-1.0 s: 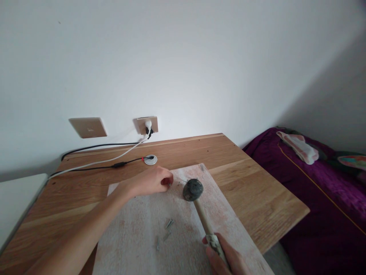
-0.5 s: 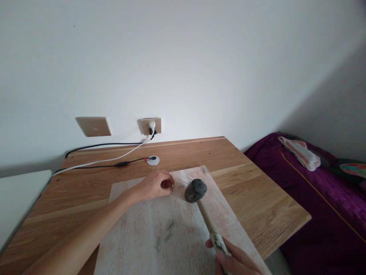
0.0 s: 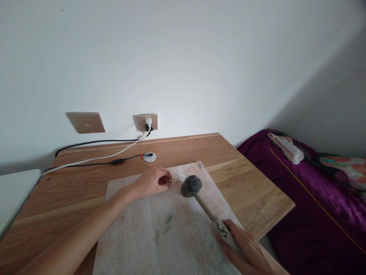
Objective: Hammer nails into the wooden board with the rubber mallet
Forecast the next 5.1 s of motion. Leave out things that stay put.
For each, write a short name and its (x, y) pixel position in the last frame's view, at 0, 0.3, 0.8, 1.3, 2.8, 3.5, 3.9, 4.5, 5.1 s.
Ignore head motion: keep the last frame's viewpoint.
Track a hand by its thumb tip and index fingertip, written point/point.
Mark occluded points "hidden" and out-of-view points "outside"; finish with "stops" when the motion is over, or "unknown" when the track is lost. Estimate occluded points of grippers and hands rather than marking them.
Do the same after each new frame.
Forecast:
right hand: (230, 241)/(219, 221) (229, 232)/(214, 207) (217, 224)/(212, 205) (217, 226)/(211, 207) (216, 225)/(211, 207) (216, 225)/(211, 207) (215, 224)/(211, 205) (215, 224)/(210, 206) (215, 226)/(211, 209)

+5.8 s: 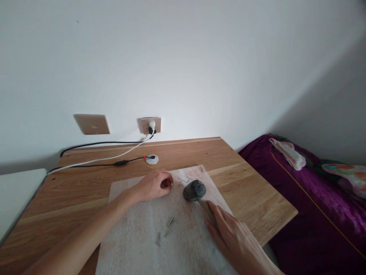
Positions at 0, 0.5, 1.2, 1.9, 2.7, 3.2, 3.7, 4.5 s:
rubber mallet with wooden handle: (203, 205) (203, 205) (199, 196) (192, 196) (192, 195) stops
right hand: (209, 221)/(205, 204) (206, 216)/(203, 202) (201, 207)/(197, 194) (194, 205)/(190, 195) (193, 205)/(190, 195) (195, 204)/(192, 194) stops

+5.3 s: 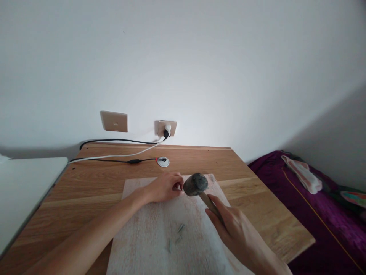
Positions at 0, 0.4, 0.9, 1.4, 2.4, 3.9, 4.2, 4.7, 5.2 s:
left hand: (177, 191)/(181, 192) (178, 191)/(181, 192) (178, 191)/(181, 193) (183, 192)/(182, 191) (183, 193)/(181, 190) (181, 191)/(182, 193) (184, 196)/(183, 188) (182, 192)/(181, 191) (185, 196)/(184, 187)

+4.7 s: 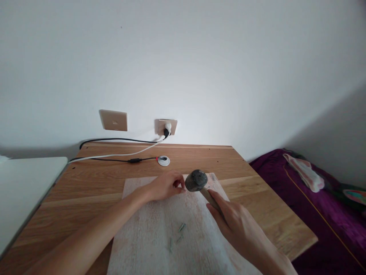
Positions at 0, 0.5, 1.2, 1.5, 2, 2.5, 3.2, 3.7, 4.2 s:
left hand: (183, 190)/(182, 190) (186, 195)/(185, 186) (181, 190)/(182, 191) (179, 190)/(181, 190) (181, 190)/(182, 192) (183, 196)/(183, 185) (178, 193)/(182, 185) (181, 195)/(188, 181) (174, 189)/(183, 179)

